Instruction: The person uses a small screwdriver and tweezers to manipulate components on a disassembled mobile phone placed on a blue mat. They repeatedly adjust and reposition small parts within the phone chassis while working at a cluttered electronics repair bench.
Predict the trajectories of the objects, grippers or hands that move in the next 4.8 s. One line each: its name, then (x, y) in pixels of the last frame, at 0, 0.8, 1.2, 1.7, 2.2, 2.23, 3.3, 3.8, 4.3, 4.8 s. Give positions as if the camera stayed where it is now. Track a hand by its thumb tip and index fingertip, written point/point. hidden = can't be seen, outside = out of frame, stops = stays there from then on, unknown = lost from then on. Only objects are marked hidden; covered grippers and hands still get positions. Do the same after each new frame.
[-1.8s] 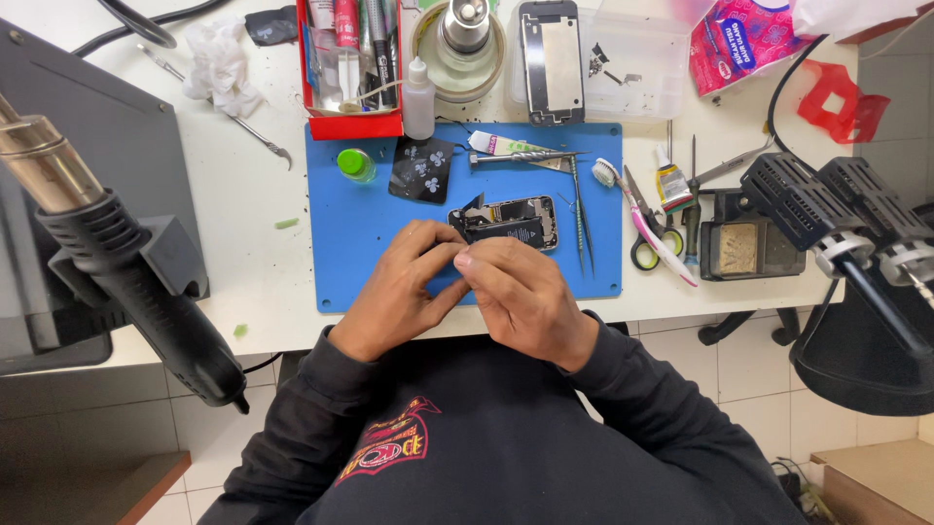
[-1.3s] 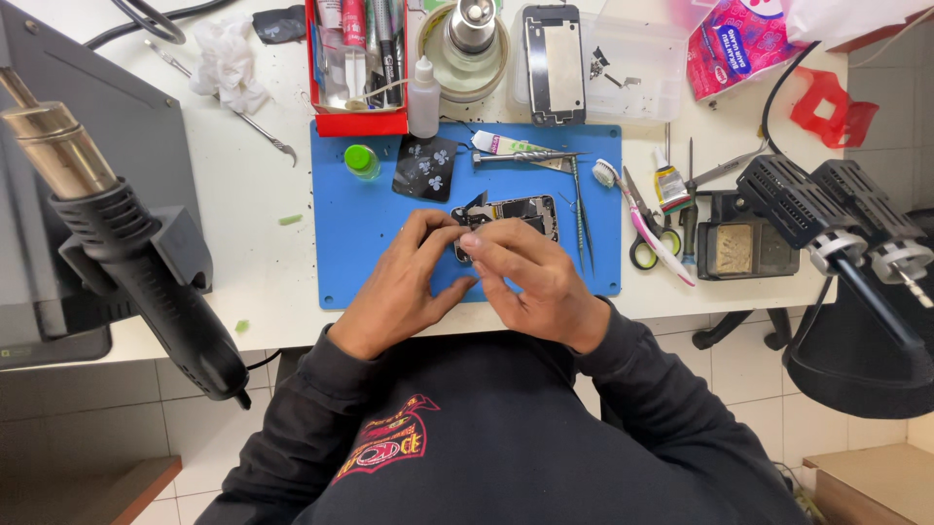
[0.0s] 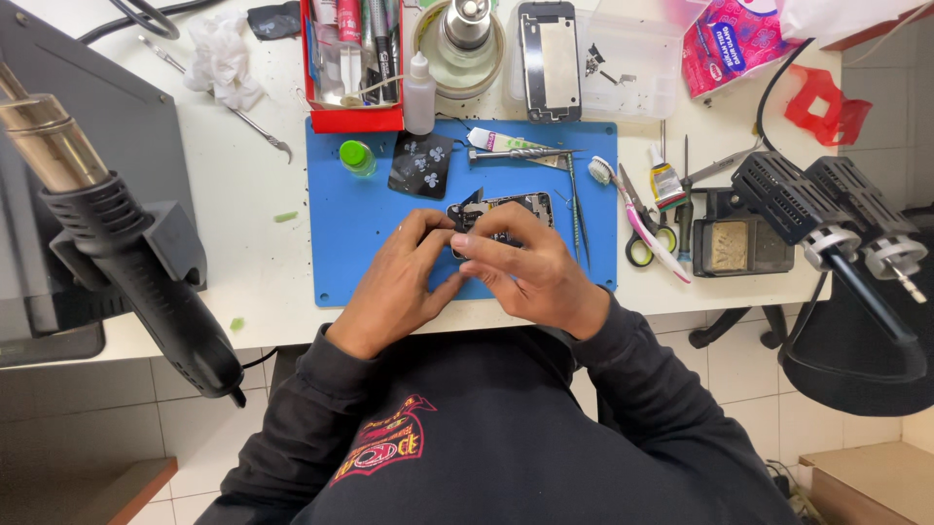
gold precision screwdriver: (470, 245) (473, 243) (484, 240) (507, 226) (513, 213) (513, 212) (527, 201) (540, 189) (530, 190) (525, 187)
left hand: (463, 273)/(462, 241) (467, 273)/(463, 243) (466, 274)/(465, 242) (464, 270)/(462, 232) (462, 250)/(462, 248) (462, 249)/(462, 248) (447, 223)/(454, 213) (451, 224)/(465, 211) (452, 208)/(450, 207) (453, 201)/(450, 204)
right hand: (466, 262)/(454, 241) (476, 254)/(464, 225) (478, 252)/(470, 216) (499, 236)/(511, 186) (509, 214)/(538, 159) (510, 214)/(539, 158) (526, 204)/(553, 150) (542, 187)/(575, 139) (530, 186)/(562, 136) (525, 185)/(557, 137)

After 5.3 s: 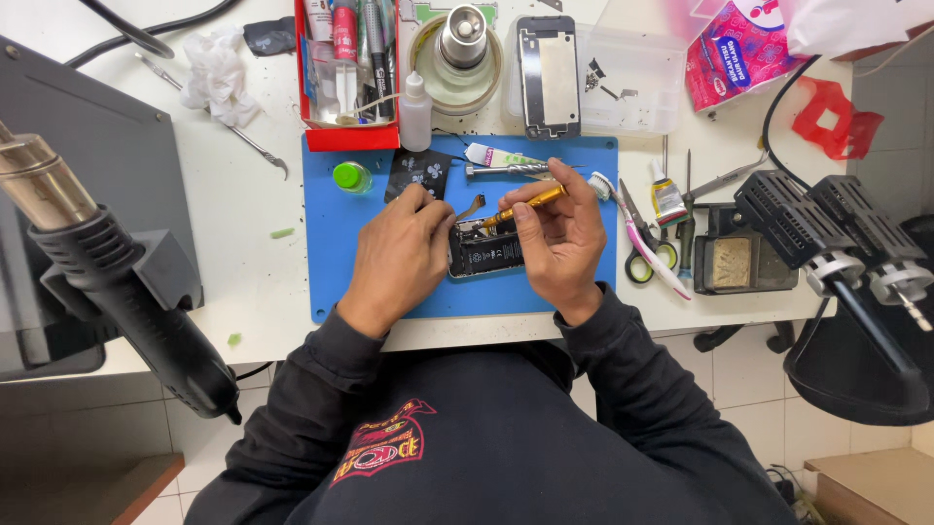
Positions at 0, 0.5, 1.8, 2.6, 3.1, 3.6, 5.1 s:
gold precision screwdriver: (522, 206) (516, 206) (465, 217) (464, 220) (463, 222) hidden (472, 213)
right hand: (522, 206)/(554, 160) (516, 209)/(550, 162) (462, 225)/(464, 198) (455, 237)/(435, 218) (472, 223)/(450, 197) (460, 227)/(442, 195) (471, 220)/(458, 183)

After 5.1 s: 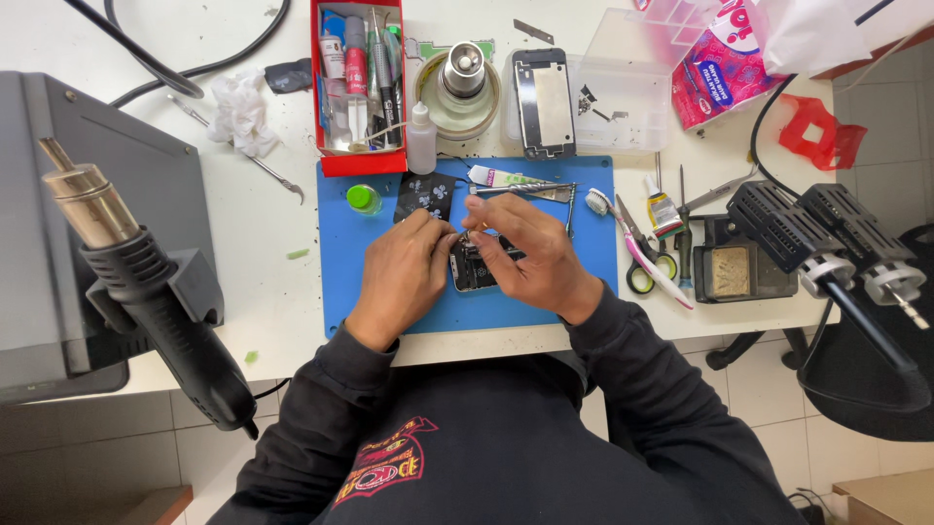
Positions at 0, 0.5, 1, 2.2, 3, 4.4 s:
opened mobile phone chassis with black battery: (496, 260) (498, 260) (499, 260) (498, 260) (503, 260) (515, 256)
gold precision screwdriver: (476, 227) (476, 230) (479, 227) (484, 223) (532, 187) (560, 190)
left hand: (452, 233)/(452, 239) (454, 233)/(452, 239) (454, 232)/(452, 240) (454, 235)/(453, 241) (454, 227)/(458, 229) (505, 227)/(501, 218)
right hand: (475, 235)/(462, 199) (472, 236)/(460, 197) (472, 238)/(465, 194) (475, 234)/(476, 191) (532, 185)/(567, 126) (559, 183)/(601, 134)

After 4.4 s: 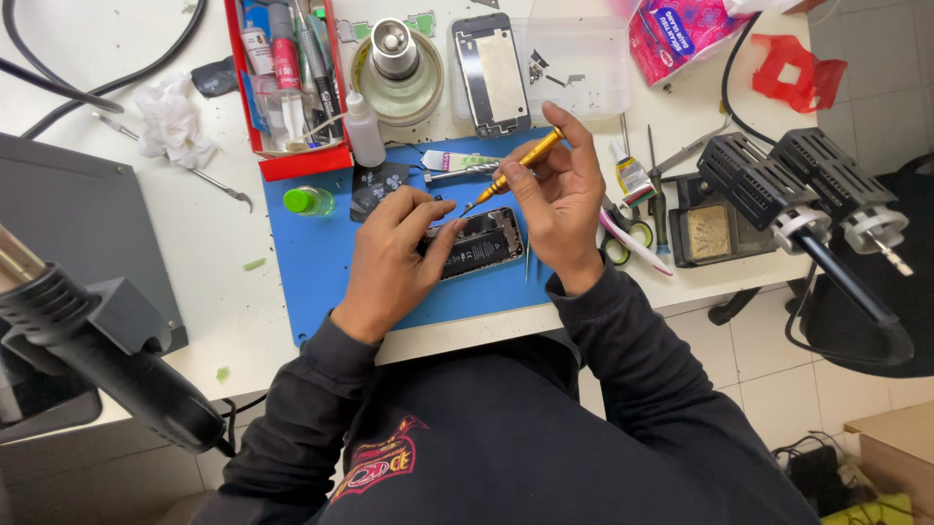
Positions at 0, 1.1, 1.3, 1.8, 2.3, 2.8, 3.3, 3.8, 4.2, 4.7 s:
gold precision screwdriver: (512, 171) (514, 203) (510, 210) (496, 218) (480, 227) (484, 226) (484, 226) (484, 227) (484, 227) (473, 225)
left hand: (459, 216)/(454, 207) (475, 265)/(467, 222) (476, 263)/(466, 222) (477, 266)/(463, 223) (444, 250)/(458, 215) (415, 240)/(444, 221) (430, 241)/(448, 233) (440, 247)/(457, 235) stops
right hand: (511, 163)/(548, 105) (509, 206)/(534, 157) (501, 217)/(520, 173) (468, 237)/(453, 230) (486, 230)/(475, 209) (484, 233)/(475, 201) (457, 242)/(435, 228) (482, 230)/(466, 205) (488, 231)/(472, 197) (484, 229)/(475, 194)

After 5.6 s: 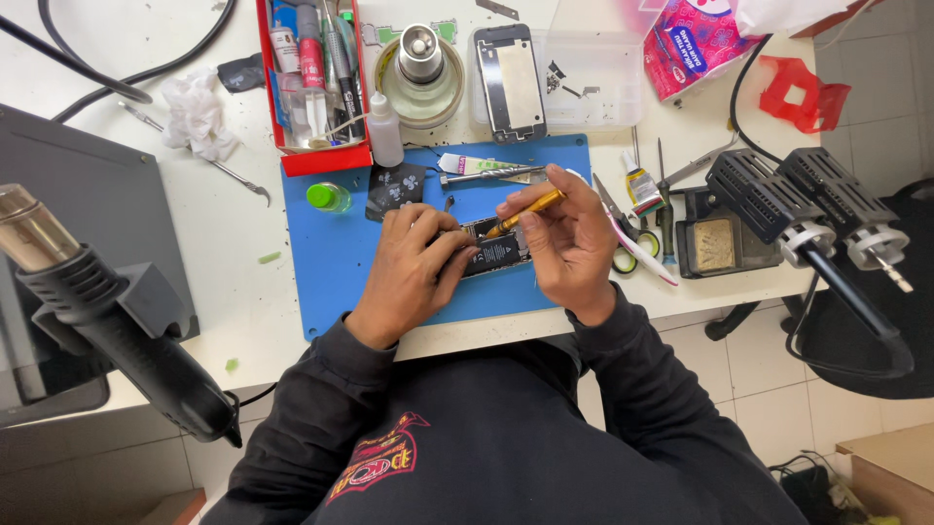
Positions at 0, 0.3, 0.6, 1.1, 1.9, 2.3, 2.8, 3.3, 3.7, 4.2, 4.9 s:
opened mobile phone chassis with black battery: (482, 249) (485, 249) (486, 247) (486, 247) (440, 256) (451, 259) (441, 233) (451, 242) (485, 244) (490, 242) (475, 241)
gold precision screwdriver: (521, 213) (532, 216) (573, 207) (572, 215) (498, 234) stops
teal metal tweezers: (549, 192) (549, 192) (549, 192) (549, 192) (549, 192) (549, 192) (549, 192) (549, 192) (589, 210) (596, 191) (584, 187)
left hand: (472, 246)/(472, 242) (488, 235)/(485, 235) (489, 244)/(480, 223) (487, 273)/(473, 216) (447, 276)/(433, 235) (456, 279)/(452, 243) (446, 229)/(364, 164) (464, 232)/(414, 176) (499, 235)/(457, 174) (497, 229)/(465, 163) (485, 227)/(451, 154)
right hand: (528, 216)/(549, 167) (534, 217)/(560, 169) (565, 207)/(612, 151) (557, 205)/(582, 164) (492, 228)/(495, 200) (503, 217)/(500, 196) (475, 252)/(478, 233) (523, 240)/(543, 216) (570, 235)/(580, 218) (551, 218)/(554, 210) (547, 221)/(555, 216)

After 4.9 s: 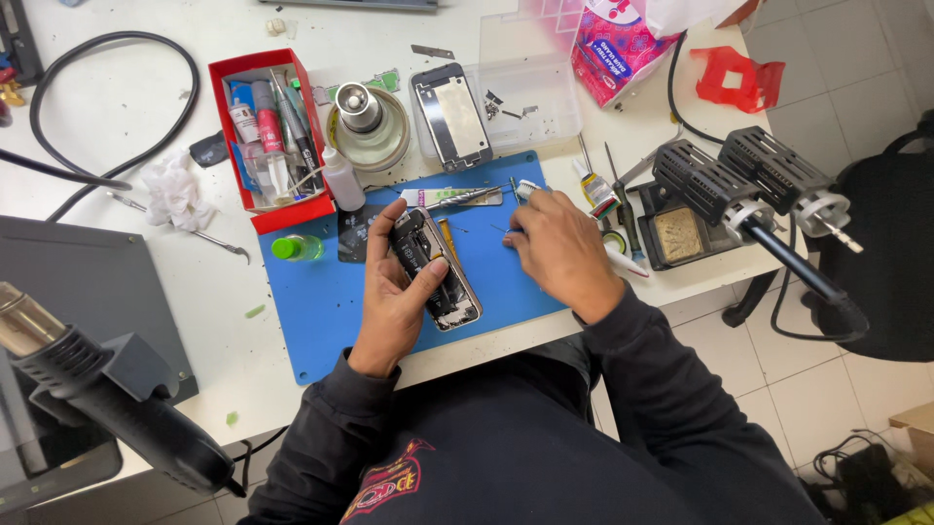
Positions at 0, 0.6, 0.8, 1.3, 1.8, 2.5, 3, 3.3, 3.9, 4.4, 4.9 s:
opened mobile phone chassis with black battery: (433, 270) (436, 271) (433, 269) (417, 270) (413, 271) (410, 272) (412, 272) (410, 272) (404, 268) stops
thin metal ejector pin: (499, 229) (483, 240) (476, 244) (455, 259) (442, 254) (439, 248) (438, 248) (438, 253) (423, 248) stops
left hand: (438, 255)/(399, 194) (445, 256)/(405, 198) (439, 257)/(397, 197) (429, 260)/(372, 192) (423, 262)/(365, 197) (421, 265)/(358, 194) (424, 267)/(366, 197) (429, 267)/(346, 192) (420, 261)/(340, 197) (421, 264)/(356, 208) (421, 258)/(352, 203)
right hand: (512, 238)/(519, 232) (521, 237)/(525, 242) (505, 233)/(510, 233) (468, 248)/(463, 257) (461, 249)/(456, 256) (456, 245)/(451, 247) (457, 246)/(449, 247) (457, 247)/(450, 237) (441, 230)/(430, 247) (439, 231)/(428, 254) (444, 232)/(431, 239)

